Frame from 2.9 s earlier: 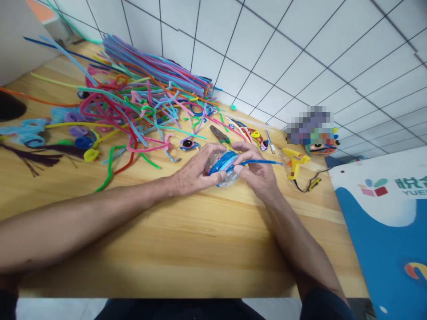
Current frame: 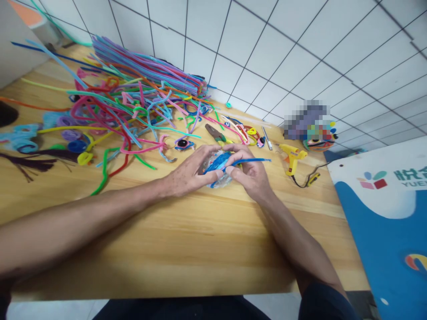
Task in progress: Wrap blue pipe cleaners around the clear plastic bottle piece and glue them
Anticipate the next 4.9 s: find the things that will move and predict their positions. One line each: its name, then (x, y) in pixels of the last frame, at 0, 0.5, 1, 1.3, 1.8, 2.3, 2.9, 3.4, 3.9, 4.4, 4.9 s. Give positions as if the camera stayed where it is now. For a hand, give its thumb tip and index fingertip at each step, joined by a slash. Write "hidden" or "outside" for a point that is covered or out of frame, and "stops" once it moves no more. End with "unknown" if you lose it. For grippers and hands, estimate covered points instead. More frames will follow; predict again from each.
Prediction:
dark blue pipe cleaner: (245, 161) (249, 166) (249, 167) (246, 164) (246, 163) (244, 164) (242, 161) (240, 160) (237, 163) (235, 165) (233, 167)
right hand: (223, 168)/(227, 167) (224, 171)/(221, 174) (226, 171)/(223, 175) (227, 167)/(228, 170) (227, 167)/(229, 168) (225, 169)/(228, 170) (227, 165)/(230, 165) (243, 159)/(243, 152) (238, 165)/(233, 165) stops

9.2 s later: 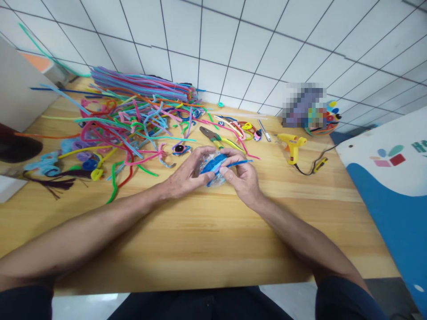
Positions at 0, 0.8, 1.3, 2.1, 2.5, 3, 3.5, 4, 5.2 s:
dark blue pipe cleaner: (232, 164) (228, 162) (222, 157) (221, 162) (220, 162) (217, 164) (216, 163) (217, 162) (232, 161)
left hand: (216, 175)/(216, 152) (216, 175)/(217, 151) (213, 172)/(212, 148) (205, 172)/(208, 149) (204, 173)/(207, 150) (205, 173)/(208, 150) (200, 173)/(206, 147) (198, 173)/(204, 148) (214, 175)/(216, 148)
right hand: (220, 168)/(222, 169) (219, 168)/(224, 160) (215, 162)/(221, 148) (214, 170)/(220, 146) (212, 169)/(219, 146) (210, 171)/(219, 147) (207, 169)/(217, 147) (209, 168)/(219, 146) (220, 166)/(219, 165)

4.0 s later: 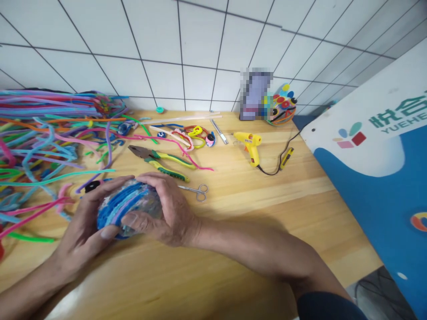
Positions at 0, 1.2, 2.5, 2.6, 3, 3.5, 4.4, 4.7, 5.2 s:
clear plastic bottle piece wrapped in blue pipe cleaners: (127, 206) (127, 207) (127, 208) (125, 208) (123, 210) (130, 205) (136, 198) (137, 197) (143, 196)
dark blue pipe cleaner: (131, 204) (148, 200) (146, 196) (145, 196) (142, 198) (145, 193) (158, 190) (160, 192) (165, 191)
left hand: (117, 220)/(118, 183) (128, 225)/(127, 183) (134, 230)/(130, 179) (134, 230)/(129, 176) (130, 230)/(129, 180) (132, 226)/(132, 177) (143, 217)/(141, 171) (143, 214)/(139, 169) (146, 215)/(143, 171)
right hand: (113, 220)/(133, 178) (125, 215)/(126, 213) (129, 213)/(137, 197) (129, 213)/(138, 198) (126, 213)/(135, 198) (126, 210)/(137, 193) (142, 200)/(149, 189) (141, 204)/(145, 199) (190, 199)/(185, 193)

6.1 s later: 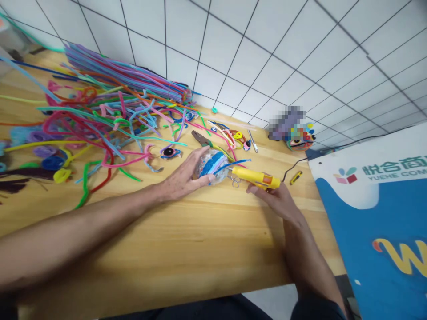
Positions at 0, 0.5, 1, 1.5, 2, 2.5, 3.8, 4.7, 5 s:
yellow hot glue gun: (256, 179) (251, 182) stops
right hand: (249, 188)/(249, 188) (243, 192)/(244, 193) (242, 193)/(242, 192) (242, 192)/(239, 189) (241, 192)/(239, 186) (241, 192)/(240, 189) (241, 192)/(238, 190) stops

